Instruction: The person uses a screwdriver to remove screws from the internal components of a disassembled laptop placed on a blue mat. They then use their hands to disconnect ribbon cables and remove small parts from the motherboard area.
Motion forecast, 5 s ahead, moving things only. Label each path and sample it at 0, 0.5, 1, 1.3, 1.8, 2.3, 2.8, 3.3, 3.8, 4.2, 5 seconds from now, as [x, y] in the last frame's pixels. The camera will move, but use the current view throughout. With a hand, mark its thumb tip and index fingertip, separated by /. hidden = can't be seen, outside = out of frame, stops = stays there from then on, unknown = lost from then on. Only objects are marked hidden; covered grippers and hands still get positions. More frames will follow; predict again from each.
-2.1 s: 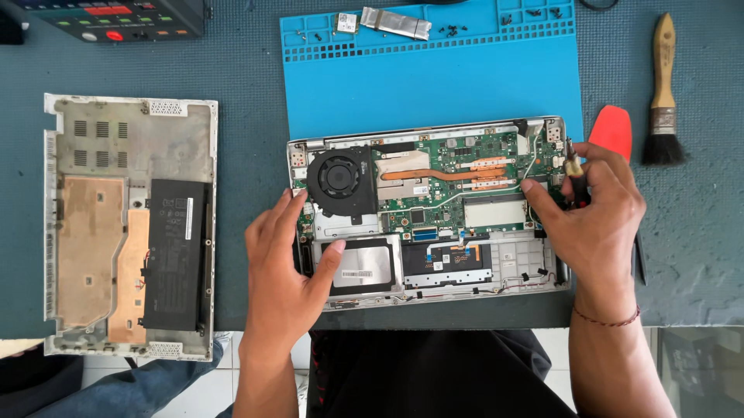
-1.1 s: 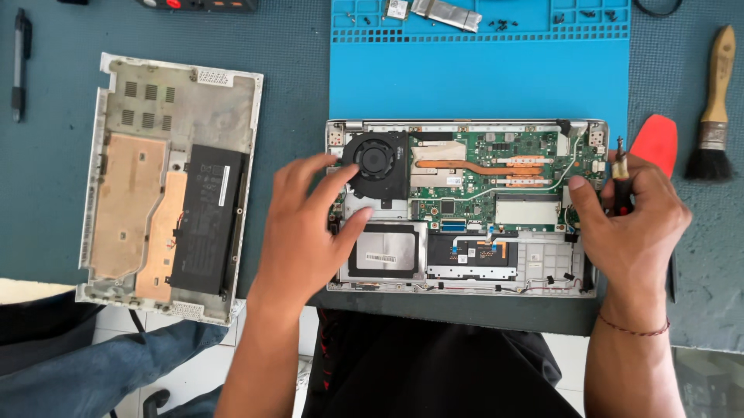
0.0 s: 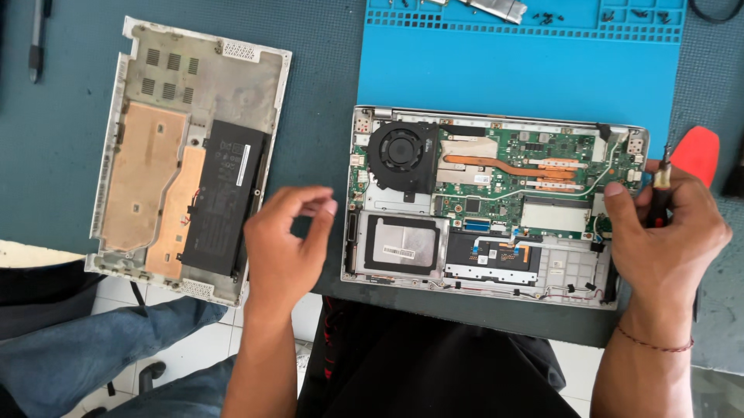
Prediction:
black and red screwdriver: [660, 194] [640, 195] [572, 216] [508, 249] [515, 283] [515, 276] [549, 241] [590, 133] [490, 82] [471, 82] [460, 95]
left hand: [331, 203]/[332, 194] [349, 209]/[350, 194] [361, 204]/[353, 187] [438, 249]/[432, 222] [452, 274]/[451, 267] [460, 274]/[456, 266] [485, 250]/[480, 241] [442, 169]/[431, 126] [433, 168]/[432, 124] [433, 168]/[432, 124] [433, 166]/[438, 122]
right hand: [616, 182]/[644, 210] [618, 181]/[636, 199] [555, 211]/[567, 200] [492, 251]/[503, 235] [490, 287]/[492, 280] [527, 275]/[543, 260] [560, 248]/[587, 225] [586, 132]/[647, 109] [480, 90]/[499, 58] [464, 90]/[470, 67] [436, 114]/[499, 87]

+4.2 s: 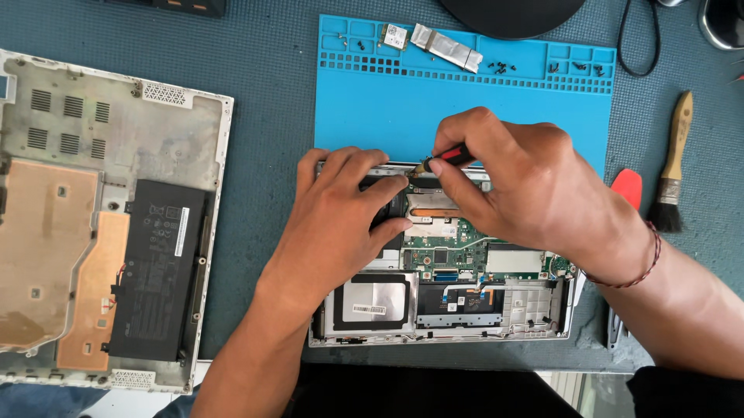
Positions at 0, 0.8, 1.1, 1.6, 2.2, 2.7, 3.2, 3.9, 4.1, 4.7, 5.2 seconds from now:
black and red screwdriver: [449, 158] [436, 165] [423, 177] [422, 177] [425, 173] [424, 175] hidden hidden hidden [545, 315] [535, 342]
left hand: [404, 226]/[402, 182] [404, 224]/[409, 182] [405, 223]/[407, 184] [404, 224]/[405, 187] [405, 225]/[405, 186] [406, 224]/[407, 186] [405, 225]/[411, 185] [406, 226]/[408, 190] [413, 223]/[411, 176] [513, 342]/[513, 318] [508, 361]/[505, 351]
right hand: [441, 164]/[448, 143] [411, 183]/[475, 160] [431, 169]/[506, 193] [435, 189]/[449, 159] [423, 180]/[466, 164] [430, 187]/[457, 157] [433, 181]/[444, 145] [418, 174]/[445, 158] [427, 186]/[467, 181] [578, 302]/[548, 311] [549, 337]/[538, 336]

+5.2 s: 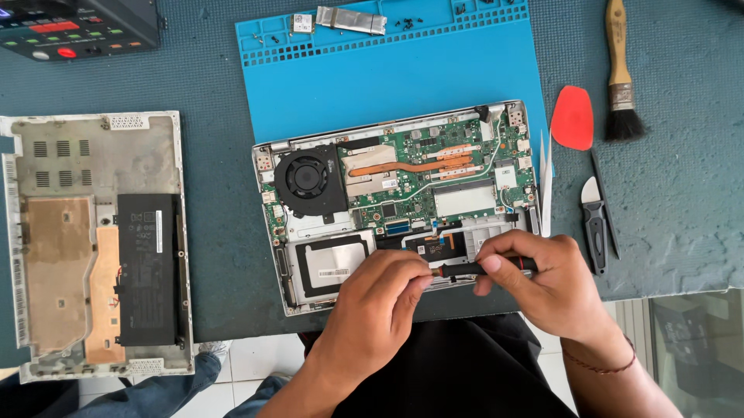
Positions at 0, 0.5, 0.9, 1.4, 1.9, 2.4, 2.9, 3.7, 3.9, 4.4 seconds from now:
black and red screwdriver: [474, 268] [490, 263] [494, 266] [503, 251] [522, 99] [496, 87] [463, 108] [464, 106] [464, 106] hidden
left hand: [423, 280]/[428, 274] [412, 265]/[417, 260] [420, 268]/[422, 262] [427, 260]/[430, 253] [456, 207]/[442, 159] [466, 189]/[446, 135] [458, 191]/[441, 139] [452, 193]/[442, 135] stops
right hand: [483, 259]/[481, 264] [514, 254]/[504, 256] [528, 252]/[508, 259] [527, 247]/[526, 242] [525, 93]/[540, 85] [495, 85]/[503, 71] [446, 120]/[505, 105] [462, 100]/[517, 96] [525, 109]/[501, 95] [460, 88]/[516, 95]

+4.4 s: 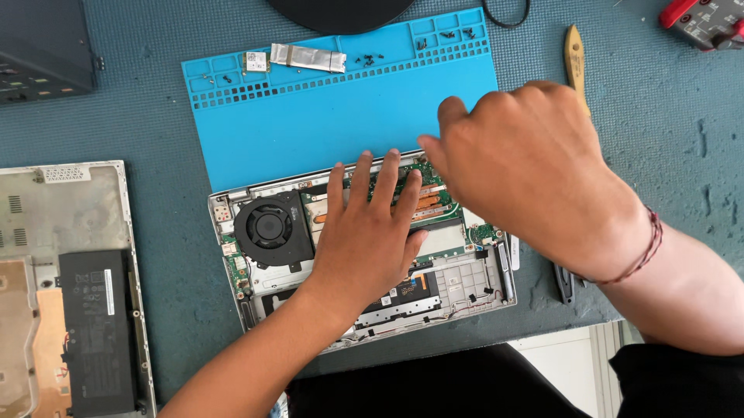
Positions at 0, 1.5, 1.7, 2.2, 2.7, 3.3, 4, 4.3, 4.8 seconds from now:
black and red screwdriver: hidden [428, 155] [428, 155] [428, 155] [428, 153] [428, 152] [425, 151] [431, 148] [441, 143]
left hand: [424, 233]/[414, 174] [425, 232]/[416, 175] [425, 233]/[415, 174] [423, 233]/[415, 176] [424, 233]/[413, 175] [425, 232]/[416, 174] [424, 233]/[415, 175] [424, 233]/[415, 175] [420, 271]/[405, 204]
right hand: [428, 137]/[484, 145] [486, 156]/[468, 144] [429, 140]/[470, 126] [479, 149]/[466, 140] [431, 151]/[462, 131] [491, 143]/[475, 140] [452, 143]/[469, 139] [428, 150]/[476, 129] [420, 145]/[477, 144]

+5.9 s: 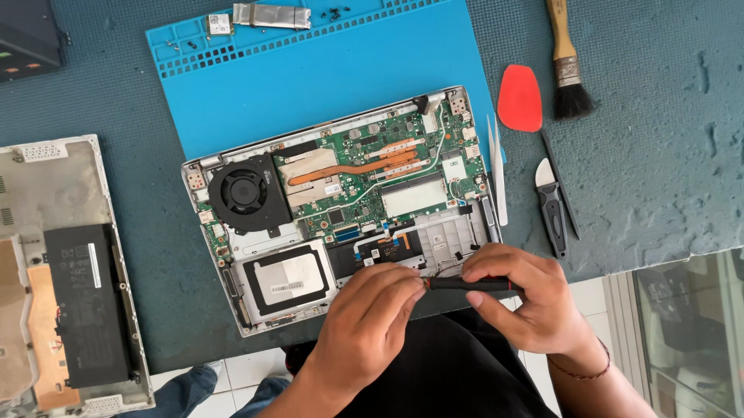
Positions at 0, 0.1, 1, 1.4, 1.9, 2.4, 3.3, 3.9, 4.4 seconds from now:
black and red screwdriver: [468, 283] [472, 288] [502, 292] [501, 297] [497, 291] [482, 280] [496, 235] [517, 121] [503, 116]
left hand: [422, 294]/[420, 286] [420, 293]/[423, 285] [422, 294]/[430, 289] [424, 297]/[429, 286] [422, 295]/[427, 289] [412, 291]/[415, 284] [423, 260]/[406, 206] [498, 228]/[466, 167] [495, 229]/[461, 166]
right hand: [470, 294]/[470, 278] [472, 296]/[473, 281] [522, 297]/[518, 282] [517, 307]/[520, 290] [519, 276]/[514, 280] [497, 281]/[500, 269] [512, 243]/[525, 225] [518, 112]/[534, 100] [502, 112]/[507, 89]

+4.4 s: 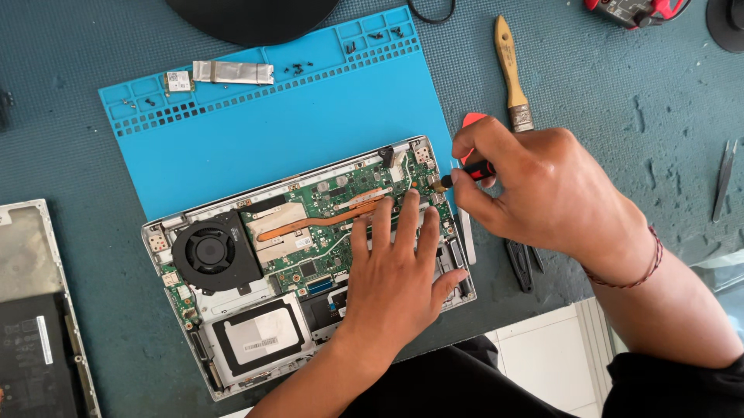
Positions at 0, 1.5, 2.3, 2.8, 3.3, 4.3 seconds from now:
black and red screwdriver: [465, 174] [442, 192] [463, 191] [418, 353] [414, 362] [394, 363]
left hand: [465, 272]/[430, 212] [463, 275]/[430, 213] [455, 306]/[427, 236] [385, 365]/[383, 348] [375, 377]/[376, 370] [352, 377]/[356, 370]
right hand: [464, 170]/[467, 151] [443, 203]/[488, 188] [468, 207]/[487, 180] [436, 359]/[437, 354] [424, 370]/[433, 357] [409, 368]/[417, 356]

